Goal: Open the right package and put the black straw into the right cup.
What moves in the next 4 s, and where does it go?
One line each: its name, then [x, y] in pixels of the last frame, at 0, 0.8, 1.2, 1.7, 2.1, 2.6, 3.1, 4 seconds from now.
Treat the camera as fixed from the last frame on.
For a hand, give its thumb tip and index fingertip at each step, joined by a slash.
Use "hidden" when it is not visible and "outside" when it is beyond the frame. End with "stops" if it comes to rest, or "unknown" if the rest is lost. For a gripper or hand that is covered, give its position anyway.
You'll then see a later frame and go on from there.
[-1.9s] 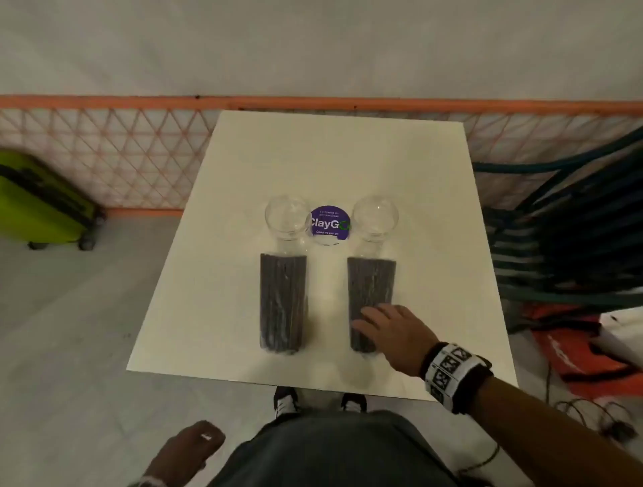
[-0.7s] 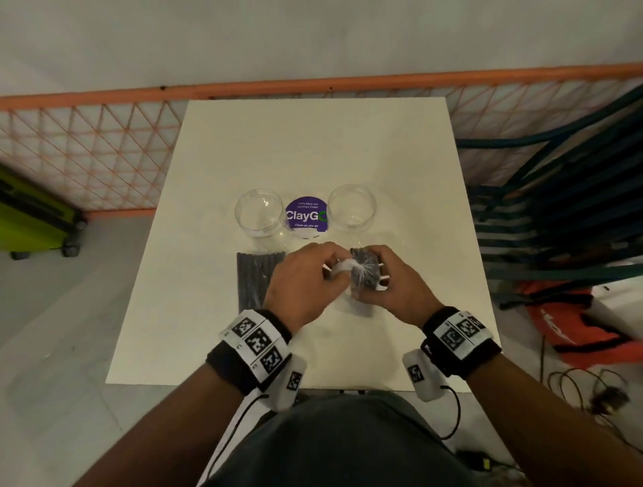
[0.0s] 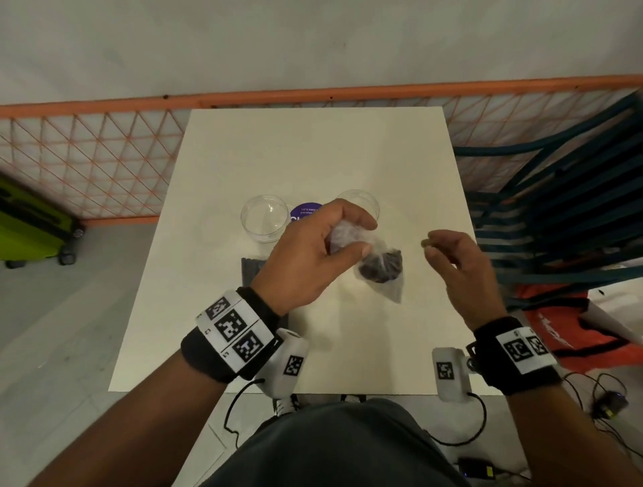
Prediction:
bundle of thin black straws: [381, 268] [363, 285] [369, 288] [358, 291] [368, 290] [371, 289] [365, 286] [373, 287]
clear plastic wrapper: [370, 257] [364, 266] [370, 270] [362, 276] [372, 274] [374, 279] [365, 292] [371, 300]
left hand: [364, 245]/[369, 225] [368, 246]/[379, 220] [368, 270]/[340, 192] [362, 302]/[353, 275] [366, 289]/[357, 256] [374, 300]/[364, 271] [380, 312]/[349, 247] [362, 298]/[358, 264]
right hand: [428, 249]/[430, 236] [353, 307]/[374, 242] [363, 285]/[378, 259] [349, 306]/[361, 272] [363, 306]/[369, 279] [363, 306]/[374, 275] [367, 310]/[371, 285] [365, 308]/[372, 274]

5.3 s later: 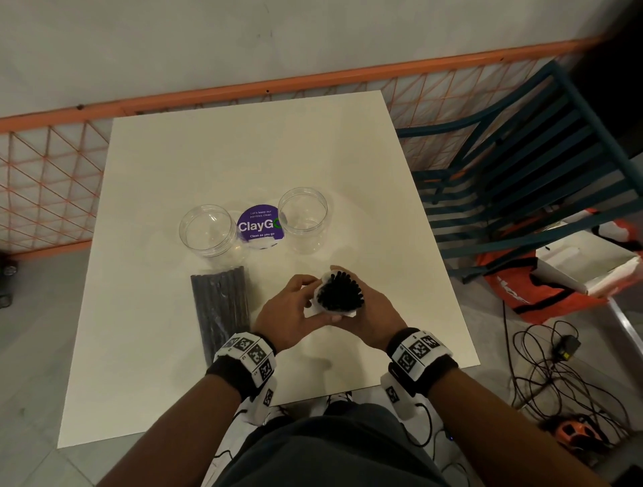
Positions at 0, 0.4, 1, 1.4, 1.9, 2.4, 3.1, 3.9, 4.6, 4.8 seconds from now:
bundle of thin black straws: [340, 295] [334, 275] [326, 275] [307, 262] [283, 228] [337, 140] [315, 196] [309, 202] stops
clear plastic wrapper: [332, 308] [333, 287] [324, 281] [304, 265] [269, 245] [344, 115] [351, 125] [365, 113] [376, 98] [364, 128]
left hand: [338, 314]/[329, 287] [323, 291]/[320, 261] [330, 330]/[319, 310] [312, 313]/[312, 295] [252, 173]/[301, 209] [260, 145]/[263, 141] [225, 341]/[227, 335] [234, 334]/[236, 328] [238, 337]/[241, 332] [245, 337]/[247, 331]
right hand: [325, 317]/[334, 267] [316, 297]/[327, 262] [309, 265]/[310, 253] [328, 283]/[295, 240] [284, 229]/[280, 197] [309, 148]/[317, 134] [307, 169]/[320, 153] [323, 142]/[329, 138] [351, 119]/[337, 117] [346, 144]/[330, 150]

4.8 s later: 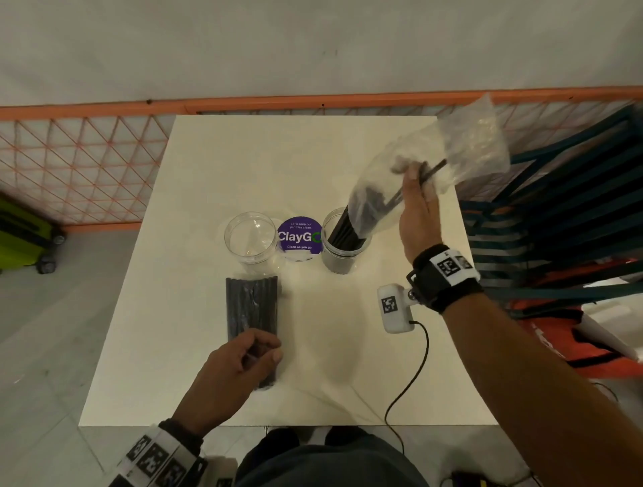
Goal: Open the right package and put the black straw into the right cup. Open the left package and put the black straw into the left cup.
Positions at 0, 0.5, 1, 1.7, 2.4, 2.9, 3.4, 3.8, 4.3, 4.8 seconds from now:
bundle of thick black straws: [252, 321] [252, 321] [252, 321] [252, 321] [252, 321] [244, 331] [245, 311] [246, 308] [211, 332] [200, 327]
clear plastic wrapper: [430, 161] [424, 171] [439, 169] [390, 330] [350, 312] stops
clear plastic wrapper: [252, 319] [252, 319] [252, 319] [252, 319] [252, 319] [244, 333] [246, 316] [246, 317] [198, 331] [196, 315]
left hand: [276, 354]/[278, 348] [282, 357]/[284, 352] [284, 364]/[284, 355] [279, 370]/[279, 364] [231, 353]/[220, 338] [224, 336]/[222, 311] [236, 335]/[221, 298] [253, 352]/[217, 316] [161, 311]/[170, 320] [172, 285]/[188, 292]
right hand: [407, 174]/[390, 178] [402, 185]/[387, 181] [433, 172]/[432, 148] [386, 297]/[390, 317] [283, 375]/[280, 336] [266, 346]/[274, 318] [256, 334]/[265, 295] [238, 334]/[261, 290] [260, 335]/[270, 294] [232, 355]/[249, 285]

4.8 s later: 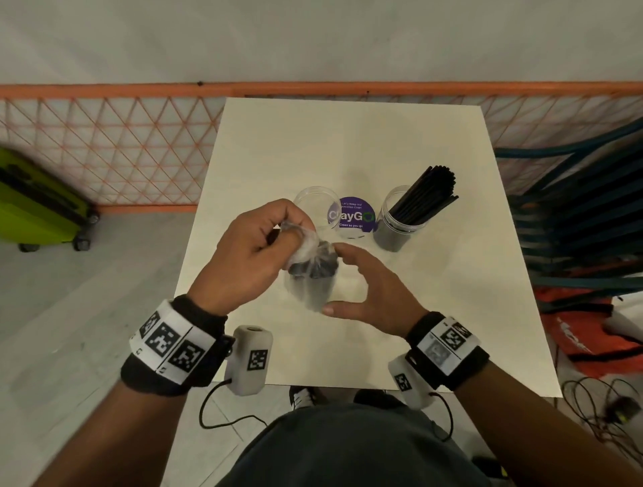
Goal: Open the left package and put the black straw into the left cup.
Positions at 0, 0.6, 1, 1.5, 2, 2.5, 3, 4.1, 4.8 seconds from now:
bundle of thick black straws: [312, 274] [310, 278] [322, 271] [321, 276] [313, 277] [317, 279] [321, 278] [311, 255] [313, 245]
clear plastic wrapper: [309, 263] [310, 264] [321, 252] [326, 251] [313, 267] [318, 288] [319, 301] [311, 266] [301, 272]
left hand: [294, 233]/[310, 239] [313, 216]/[329, 214] [318, 217]/[334, 212] [287, 221]/[284, 172] [319, 299]/[307, 275] [321, 304]/[316, 275] [321, 311]/[310, 275] [327, 299]/[316, 263] [317, 280]/[329, 262]
right hand: [325, 307]/[333, 247] [356, 279]/[356, 237] [302, 301]/[316, 242] [315, 293]/[327, 256] [307, 308]/[317, 280] [315, 310]/[322, 285] [320, 306]/[324, 275] [307, 272]/[309, 249] [296, 251]/[274, 243]

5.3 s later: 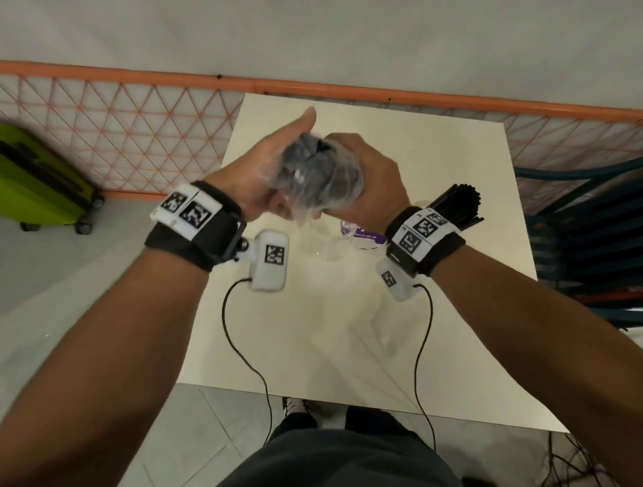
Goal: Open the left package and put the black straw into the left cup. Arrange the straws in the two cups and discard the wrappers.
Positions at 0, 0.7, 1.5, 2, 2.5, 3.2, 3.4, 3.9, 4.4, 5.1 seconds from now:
bundle of thick black straws: [318, 173] [372, 177] [342, 217] [342, 217] [342, 217] [348, 203] [344, 199] [343, 201] [346, 195] [348, 205]
clear plastic wrapper: [313, 176] [386, 158] [430, 140] [469, 215] [479, 279] stops
left hand: [313, 106]/[341, 175] [347, 156]/[336, 190] [272, 332]/[271, 331] [292, 332]/[290, 331] [301, 327]/[300, 326] [361, 228]/[330, 189] [365, 222]/[340, 187] [356, 220]/[344, 195] [362, 217]/[335, 177] [379, 232]/[332, 179]
right hand: [308, 189]/[324, 146] [351, 173]/[370, 166] [408, 139]/[417, 132] [433, 227]/[427, 225] [429, 290]/[438, 328] [344, 214]/[358, 169] [324, 202]/[344, 155] [328, 199]/[343, 168] [339, 190]/[352, 162] [420, 200]/[428, 179]

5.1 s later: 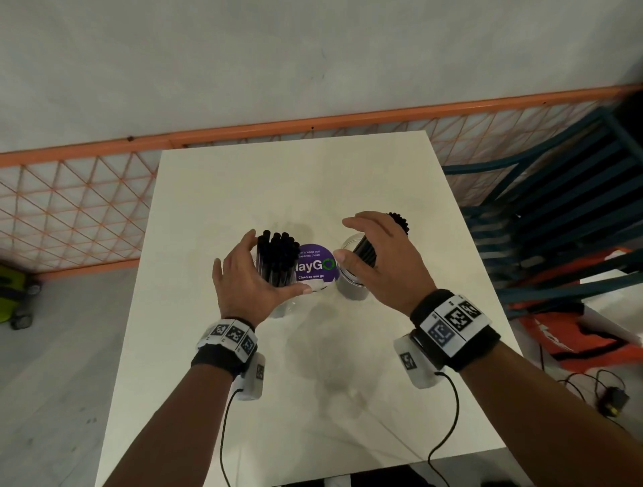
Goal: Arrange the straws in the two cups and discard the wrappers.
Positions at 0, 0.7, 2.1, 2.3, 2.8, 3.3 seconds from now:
clear plastic wrapper: [371, 367] [371, 367] [371, 367] [371, 367] [386, 351] [401, 391]
clear plastic wrapper: [424, 313] [424, 313] [424, 313] [424, 313] [425, 326] [450, 419]
left hand: [312, 285]/[254, 236] [409, 271]/[363, 216] [394, 359]/[347, 315] [410, 380]/[361, 318] [389, 340]/[394, 332] [412, 349]/[456, 381]
right hand: [340, 250]/[346, 223] [397, 244]/[414, 201] [427, 325]/[441, 295] [399, 338]/[405, 279] [432, 316]/[431, 293] [420, 439]/[423, 407]

